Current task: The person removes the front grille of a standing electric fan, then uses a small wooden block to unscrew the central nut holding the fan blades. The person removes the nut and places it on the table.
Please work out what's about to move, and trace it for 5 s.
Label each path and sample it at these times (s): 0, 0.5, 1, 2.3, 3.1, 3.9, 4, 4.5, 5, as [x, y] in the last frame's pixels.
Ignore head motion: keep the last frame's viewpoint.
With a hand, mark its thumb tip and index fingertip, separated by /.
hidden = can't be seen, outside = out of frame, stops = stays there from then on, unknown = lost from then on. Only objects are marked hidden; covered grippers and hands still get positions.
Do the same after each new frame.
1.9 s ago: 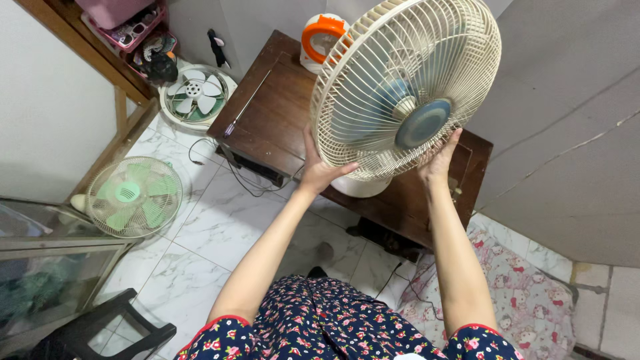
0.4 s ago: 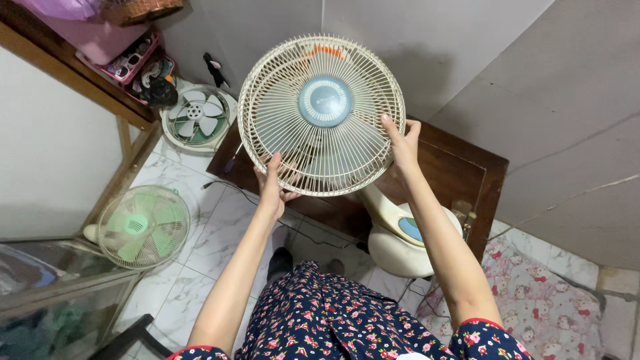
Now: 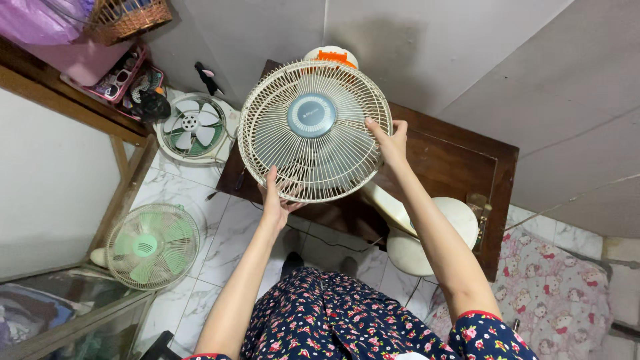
cream table fan with blue blades: [318, 135] [312, 138] [317, 143] [314, 150] [313, 148] [315, 152] stops
left hand: [272, 170]/[273, 172] [268, 168]/[290, 174] [276, 170]/[296, 176] [255, 140]/[248, 145] [279, 139]/[246, 129] [279, 149]/[249, 145] [276, 147]/[249, 144] [269, 132]/[250, 130] [270, 132]/[259, 140]
right hand: [369, 120]/[388, 123] [356, 122]/[377, 128] [356, 125]/[379, 128] [353, 128]/[368, 132] [360, 132]/[367, 130] [356, 143]/[368, 143] [355, 144]/[367, 143] [356, 136]/[362, 134] [357, 134]/[362, 132]

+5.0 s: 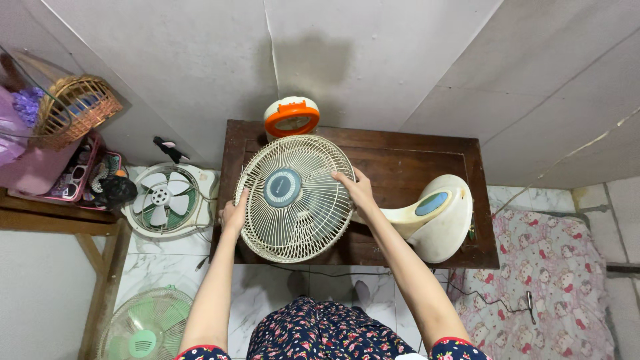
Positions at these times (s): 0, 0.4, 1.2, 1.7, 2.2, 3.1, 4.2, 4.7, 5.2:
cream table fan with blue blades: [300, 199] [302, 198] [311, 200] [316, 202] [324, 206] stops
left hand: [247, 191]/[236, 200] [251, 190]/[239, 194] [262, 195]/[240, 200] [265, 206]/[246, 214] [274, 213]/[258, 220] [297, 204]/[258, 185] [293, 208]/[256, 184] [275, 193]/[251, 184] [272, 191]/[259, 187]
right hand: [335, 174]/[338, 168] [341, 175]/[344, 169] [357, 180]/[363, 170] [361, 173]/[361, 169] [365, 179]/[370, 169] [367, 173]/[366, 168] [380, 203]/[379, 203] [384, 208]/[383, 208] [386, 210]/[385, 209]

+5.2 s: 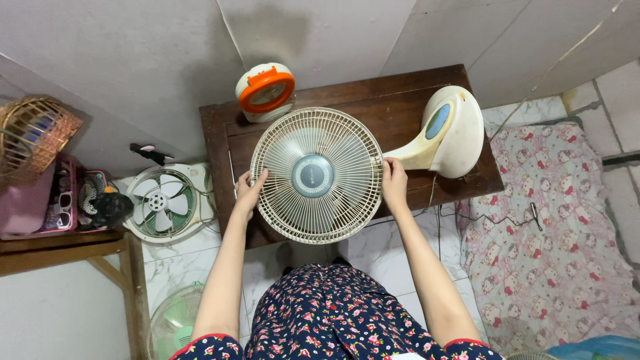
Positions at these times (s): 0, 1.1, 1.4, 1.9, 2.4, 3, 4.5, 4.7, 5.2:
cream table fan with blue blades: [318, 175] [313, 166] [312, 167] [306, 167] [296, 145] [294, 128] [429, 113] [438, 115] [458, 119]
left hand: [265, 173]/[251, 172] [250, 190]/[254, 189] [247, 190]/[256, 190] [239, 189]/[246, 185] [212, 165]/[215, 157] [212, 141]/[186, 120] [477, 129]/[432, 68] [497, 133]/[457, 68] [506, 153]/[463, 91]
right hand: [386, 162]/[384, 161] [376, 142]/[376, 146] [377, 143]/[375, 144] [374, 147]/[369, 145] [376, 142]/[371, 137] [381, 141]/[376, 135] [489, 83]/[454, 81] [502, 59]/[466, 56] [521, 45]/[484, 45]

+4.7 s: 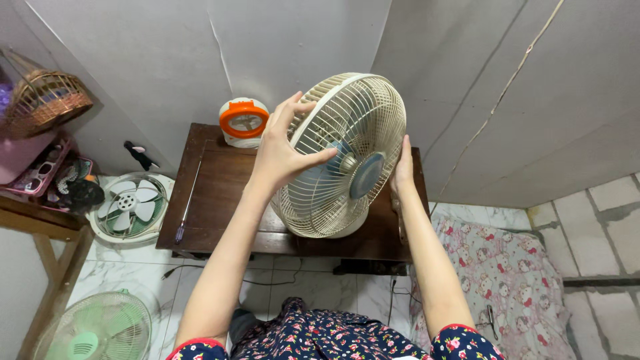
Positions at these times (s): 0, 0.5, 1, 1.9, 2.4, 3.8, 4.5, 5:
cream table fan with blue blades: [340, 157] [355, 164] [352, 162] [318, 151] [317, 162] [304, 167] [310, 157] [309, 145]
left hand: [335, 154]/[314, 106] [349, 176]/[322, 124] [327, 194]/[290, 155] [262, 153]/[249, 110] [251, 175]/[243, 132] [207, 186]/[218, 163] [213, 170]/[220, 144] [201, 142]/[214, 119]
right hand: [408, 137]/[391, 132] [422, 130]/[403, 126] [421, 140]/[401, 131] [395, 160]/[382, 145] [397, 169]/[381, 159] [393, 150]/[372, 140] [403, 150]/[384, 142] [412, 147]/[392, 132]

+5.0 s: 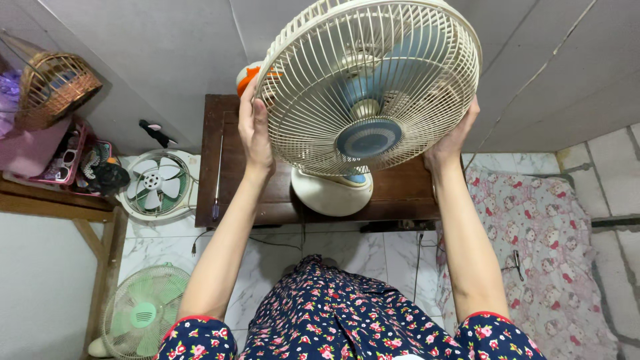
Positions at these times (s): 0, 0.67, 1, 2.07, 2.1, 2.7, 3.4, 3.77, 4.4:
left hand: [255, 103]/[259, 77] [247, 104]/[251, 72] [263, 105]/[268, 77] [267, 81]/[271, 69] [267, 81]/[271, 69] [276, 88]/[279, 75] [283, 77]/[278, 64] [293, 65]/[286, 51] [284, 62]/[279, 55]
right hand: [477, 95]/[451, 79] [478, 115]/[460, 93] [468, 124]/[450, 108] [460, 94]/[438, 89] [460, 93]/[438, 89] [461, 97]/[440, 89] [455, 57]/[455, 48] [448, 48]/[447, 50] [444, 55]/[445, 51]

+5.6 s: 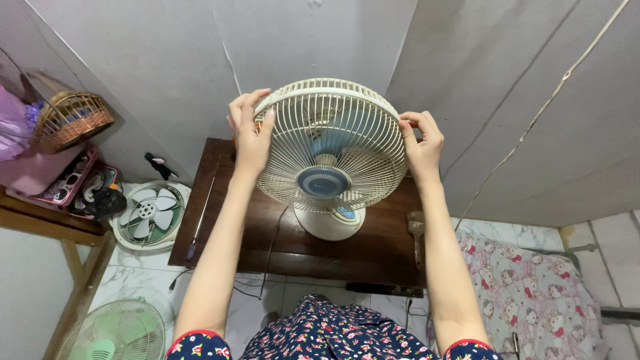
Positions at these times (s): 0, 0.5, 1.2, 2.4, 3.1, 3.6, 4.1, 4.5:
cream table fan with blue blades: [328, 154] [328, 156] [326, 158] [357, 162] [355, 163] [361, 163] [364, 162] [367, 162]
left hand: [276, 112]/[270, 92] [320, 149]/[294, 105] [312, 152]/[287, 112] [415, 174]/[397, 147] [415, 172]/[416, 155] [423, 174]/[421, 157] [423, 169]/[418, 153] [422, 177]/[420, 155]
right hand: [399, 121]/[402, 119] [399, 124]/[401, 121] [406, 144]/[408, 135] [425, 162]/[420, 146] [420, 165]/[422, 149] [422, 170]/[424, 148] [412, 196]/[422, 151] [414, 200]/[424, 143]

